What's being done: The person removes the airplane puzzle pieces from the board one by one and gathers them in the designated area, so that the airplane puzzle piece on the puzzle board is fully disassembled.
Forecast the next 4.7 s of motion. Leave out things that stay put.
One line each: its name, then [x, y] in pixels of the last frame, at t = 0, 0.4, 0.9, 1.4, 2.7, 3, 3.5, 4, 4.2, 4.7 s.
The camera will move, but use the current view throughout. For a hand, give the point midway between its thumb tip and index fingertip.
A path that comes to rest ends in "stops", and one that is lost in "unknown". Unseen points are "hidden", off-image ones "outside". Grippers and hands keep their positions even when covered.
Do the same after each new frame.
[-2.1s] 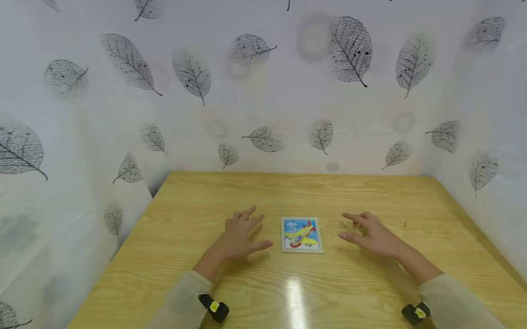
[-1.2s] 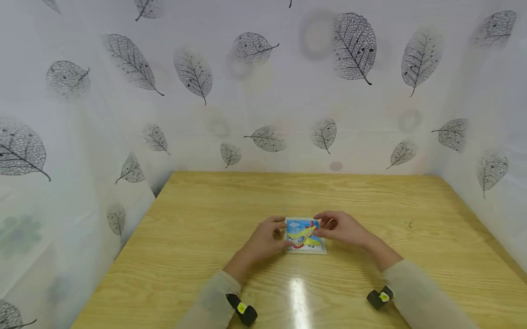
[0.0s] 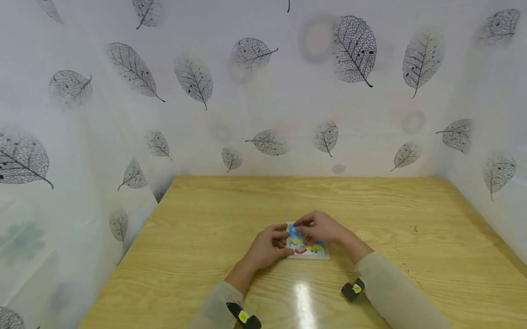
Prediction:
blue puzzle piece with cloud: [295, 230] [295, 230] [295, 231] [293, 230] [301, 224] [315, 222] [330, 224] stops
right hand: [295, 229] [293, 231] [292, 233] [293, 234] [299, 223] [314, 221] [330, 224] [332, 225] [332, 224] [317, 223]

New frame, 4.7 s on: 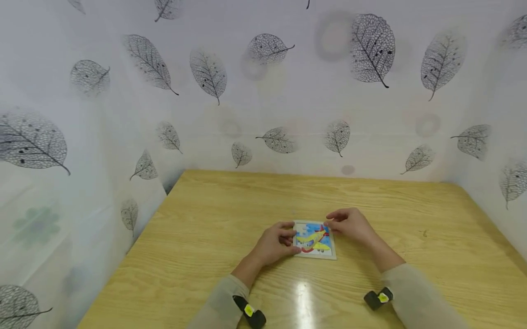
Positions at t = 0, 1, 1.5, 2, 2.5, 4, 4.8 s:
blue sky puzzle piece: [314, 228] [313, 227] [312, 227] [315, 226] [329, 225] [356, 228] hidden
right hand: [326, 222] [303, 229] [308, 222] [314, 221] [330, 221] [357, 226] [340, 225]

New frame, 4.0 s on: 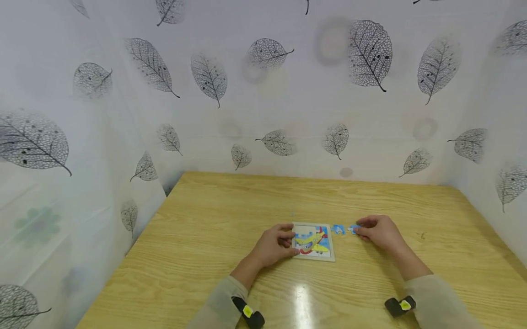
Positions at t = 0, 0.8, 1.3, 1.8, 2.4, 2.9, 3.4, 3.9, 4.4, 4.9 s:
puzzle piece with red airplane tail: [323, 231] [323, 231] [323, 231] [320, 231] [323, 230] [326, 230] [336, 233] [347, 234] [364, 235] [375, 232]
right hand: [356, 228] [338, 227] [319, 232] [316, 235] [318, 231] [322, 227] [336, 227] [349, 229] [367, 229] [377, 228]

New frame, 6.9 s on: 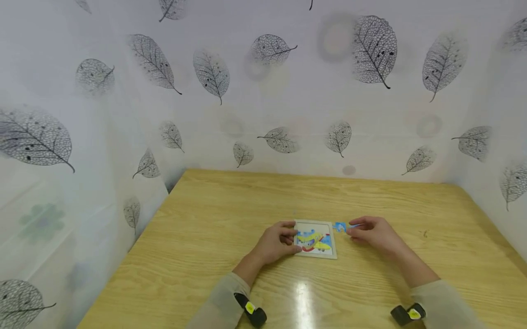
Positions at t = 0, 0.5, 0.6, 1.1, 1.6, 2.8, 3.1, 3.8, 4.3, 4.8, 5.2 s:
puzzle piece with yellow wingtip: [302, 238] [302, 238] [302, 238] [302, 238] [302, 238] [304, 235] [310, 237] [337, 238] stops
right hand: [348, 229] [333, 228] [330, 228] [314, 233] [306, 235] [308, 233] [315, 235] [341, 237] [343, 238] [344, 239] [339, 234]

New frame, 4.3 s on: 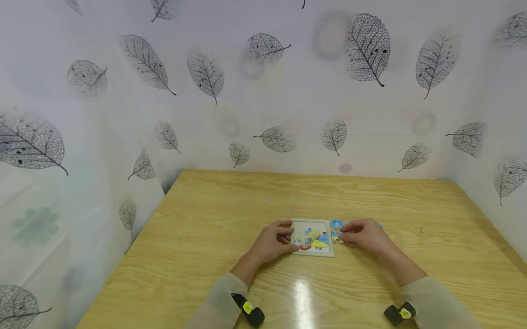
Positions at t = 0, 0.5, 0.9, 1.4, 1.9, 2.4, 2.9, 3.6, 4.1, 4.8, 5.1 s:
puzzle piece with yellow fuselage: [311, 235] [311, 235] [311, 235] [311, 235] [311, 235] [311, 233] [315, 232] [332, 232] [349, 235] [360, 236] [358, 237]
right hand: [339, 236] [340, 237] [335, 232] [319, 233] [309, 233] [310, 231] [316, 227] [336, 231] [352, 232] [361, 235] [361, 237]

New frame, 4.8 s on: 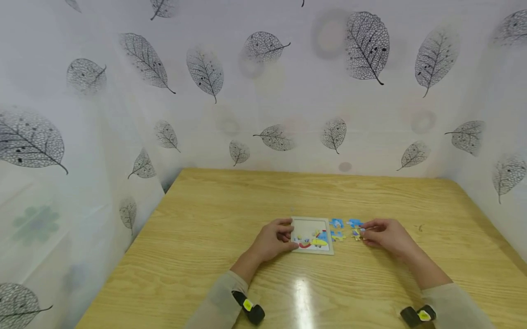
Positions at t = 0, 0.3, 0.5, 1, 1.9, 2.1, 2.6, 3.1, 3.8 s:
blue puzzle piece with red spot: [323, 236] [323, 236] [323, 236] [323, 236] [323, 236] [322, 236] [323, 234] [330, 236] [356, 235]
right hand: [361, 233] [360, 235] [360, 234] [351, 231] [323, 235] [322, 236] [323, 233] [331, 233] [358, 231]

